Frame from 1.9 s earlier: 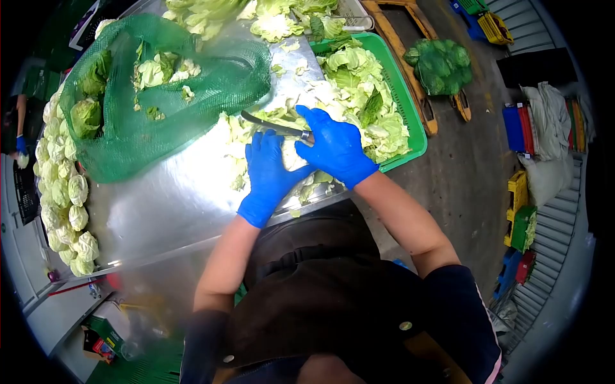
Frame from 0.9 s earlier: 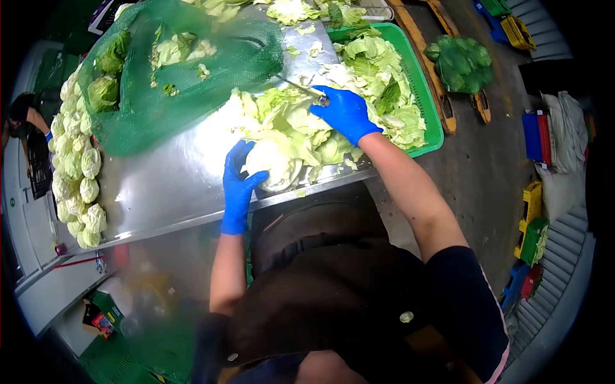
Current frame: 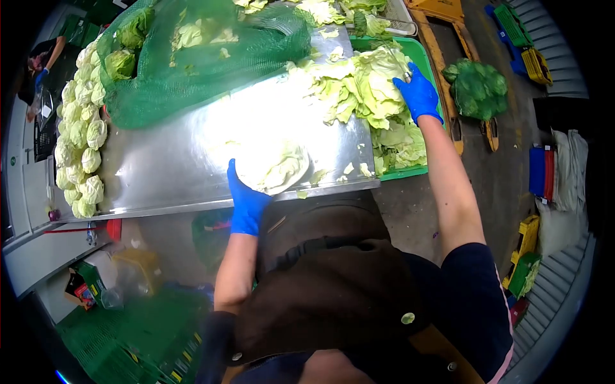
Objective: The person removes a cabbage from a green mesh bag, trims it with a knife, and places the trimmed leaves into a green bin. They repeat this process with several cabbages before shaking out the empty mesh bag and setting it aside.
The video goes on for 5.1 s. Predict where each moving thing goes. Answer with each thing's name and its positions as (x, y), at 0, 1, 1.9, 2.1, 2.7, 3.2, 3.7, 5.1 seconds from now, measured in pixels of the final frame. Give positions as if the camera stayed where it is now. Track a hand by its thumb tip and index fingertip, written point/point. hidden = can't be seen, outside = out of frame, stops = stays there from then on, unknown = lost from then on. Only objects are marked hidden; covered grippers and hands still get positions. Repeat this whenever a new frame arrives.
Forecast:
curved knife: (334, 98) (332, 109) (336, 109) (337, 109) (300, 119) (324, 103) (334, 117) (285, 100)
pale cabbage: (272, 163) (314, 123) (299, 136) (294, 130) (301, 125) (299, 123) (293, 126) (243, 130)
bunch of cabbage leaves: (360, 86) (353, 83) (346, 89) (367, 81) stops
left hand: (232, 158)/(257, 143) (326, 141)/(298, 93) (310, 162)/(274, 123) (305, 153)/(267, 118) (313, 138)/(282, 101) (310, 139)/(282, 99) (298, 135)/(273, 98) (218, 129)/(253, 107)
right hand: (394, 80)/(409, 64) (337, 132)/(347, 102) (345, 95)/(349, 98) (325, 121)/(349, 91) (321, 131)/(324, 114) (311, 122)/(320, 108) (340, 132)/(344, 114) (284, 131)/(282, 116)

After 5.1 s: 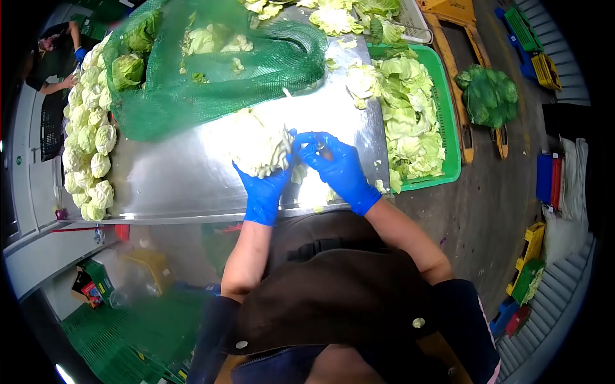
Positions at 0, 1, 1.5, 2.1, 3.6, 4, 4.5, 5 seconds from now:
curved knife: (306, 123) (329, 148) (346, 138) (349, 149) (339, 148) (312, 135) (310, 140) (362, 170)
pale cabbage: (260, 148) (84, 137) (63, 127) hidden hidden hidden hidden hidden
leafy green cabbage: (128, 71) (128, 71) (128, 71) (130, 71) (177, 104) (210, 139) (267, 149) (304, 148)
left hand: (235, 146)/(271, 124) (76, 152)/(79, 134) (59, 140)/(64, 131) (124, 57)/(125, 59) (176, 106)/(173, 83) (203, 174)/(175, 147) (255, 174)/(230, 143) (308, 172)/(277, 120)
right hand: (305, 155)/(303, 138) (330, 151)/(330, 152) (334, 148)/(332, 151) (336, 155)/(334, 157) (329, 153)/(329, 159) (302, 157)/(302, 151) (293, 142)/(307, 124) (351, 176)/(361, 160)

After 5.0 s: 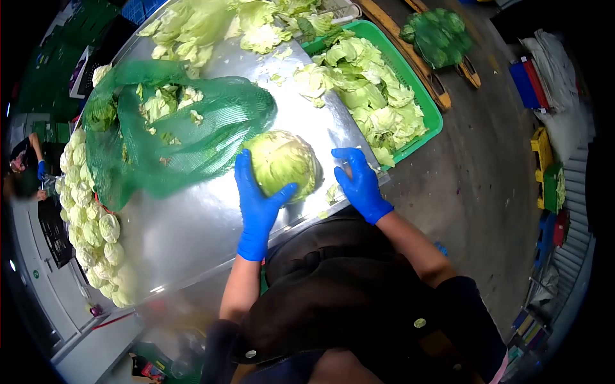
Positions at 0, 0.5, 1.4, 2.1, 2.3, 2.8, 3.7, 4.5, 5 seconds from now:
curved knife: (342, 163) (322, 156) hidden hidden hidden hidden hidden (283, 131) (314, 113)
leafy green cabbage: (281, 167) (284, 155) (287, 148) (298, 158) (306, 153) (283, 167) (291, 152) (279, 154) (289, 156)
bunch of cabbage leaves: hidden hidden hidden hidden hidden (333, 123) (307, 113) (299, 115) (293, 116)
left hand: (294, 187)/(246, 153) (292, 160)/(249, 130) (301, 148)/(253, 125) (298, 183)/(255, 150) (315, 168)/(266, 143) (274, 186)/(246, 154) (316, 167)/(256, 137) (309, 170)/(244, 147) (311, 179)/(253, 144)
right hand: (335, 172)/(338, 154) (320, 163)/(326, 158) (323, 152)/(329, 148) (328, 164)/(328, 133) (345, 164)/(344, 130) (357, 120)/(358, 105) (311, 116)/(321, 114) (289, 154)/(289, 121) (308, 121)/(317, 117)

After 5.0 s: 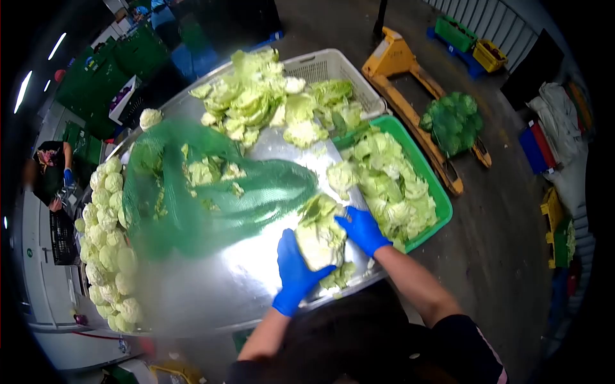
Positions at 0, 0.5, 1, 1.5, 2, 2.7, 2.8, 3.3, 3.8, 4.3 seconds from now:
curved knife: (341, 211) (332, 224) (331, 223) (326, 230) (332, 208) (343, 228) (334, 227) (339, 203) (325, 221) (328, 222)
leafy green cabbage: (317, 245) (317, 249) (321, 233) (316, 236) (313, 242) (321, 248) (319, 244) (324, 248) (316, 243) (334, 237)
bunch of cabbage leaves: (325, 213) (356, 211) (356, 211) (356, 211) (340, 239) (353, 263) (353, 263) (354, 260) (371, 268) (371, 268)
left hand: (334, 266)/(290, 232) (322, 271)/(285, 231) (337, 248)/(296, 216) (331, 251)/(292, 219) (327, 263)/(284, 236) (335, 265)/(289, 236) (335, 255)/(285, 230) (340, 267)/(297, 237) (334, 260)/(291, 237) (344, 256)/(312, 216)
right hand: (336, 218)/(343, 214) (329, 239)/(333, 217) (340, 233)/(346, 209) (334, 242)/(341, 215) (328, 216)/(335, 210) (339, 238)/(340, 228) (340, 243)/(343, 225) (337, 217)/(343, 214) (329, 238)/(327, 216) (353, 201)/(355, 196)

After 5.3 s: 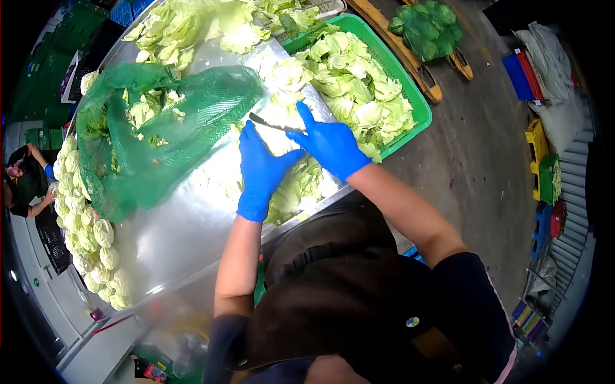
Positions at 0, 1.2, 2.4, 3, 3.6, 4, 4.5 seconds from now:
curved knife: (281, 128) (279, 142) (299, 141) (249, 135) (244, 133) (291, 111) (287, 112)
leafy green cabbage: (276, 142) (274, 155) (288, 162) (289, 159) (288, 158) (291, 149) (276, 168)
left hand: (301, 151)/(252, 120) (301, 170)/(247, 137) (302, 182)/(250, 145) (305, 181)/(251, 149) (306, 183)/(250, 151) (319, 171)/(263, 123) (293, 188)/(257, 149)
right hand: (293, 139)/(300, 105) (285, 151)/(281, 121) (314, 146)/(334, 137) (270, 131)/(263, 121) (250, 139)/(246, 135) (291, 126)/(283, 115) (282, 135)/(283, 112)

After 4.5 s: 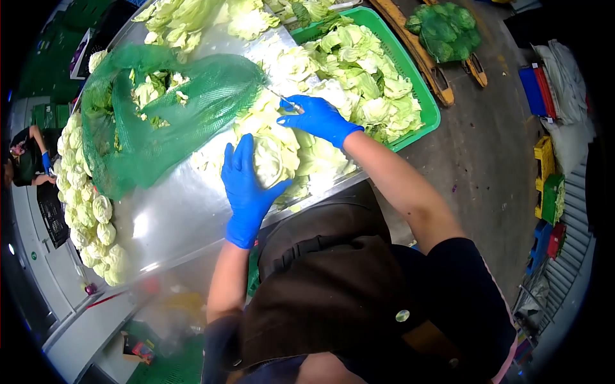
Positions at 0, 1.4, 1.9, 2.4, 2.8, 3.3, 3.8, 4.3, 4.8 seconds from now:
curved knife: (287, 102) hidden (289, 111) (271, 116) (294, 86) (274, 123) (267, 124) (261, 111) (261, 108)
leafy green cabbage: (270, 158) (269, 160) (265, 136) (268, 113) (268, 129) (260, 133) (262, 121) (268, 130) (274, 130)
left hand: (286, 180)/(252, 138) (238, 168)/(273, 156) (291, 156)/(227, 130) (290, 127)/(242, 102) (284, 151)/(231, 123) (284, 150)/(228, 127) (285, 136)/(239, 110) (281, 147)/(234, 116) (289, 146)/(240, 113)
right hand: (281, 125)/(284, 101) (286, 164)/(288, 121) (282, 139)/(297, 113) (288, 126)/(287, 95) (292, 95)/(304, 88) (277, 136)/(282, 98) (281, 134)/(279, 104) (265, 113)/(281, 110) (270, 126)/(264, 91)

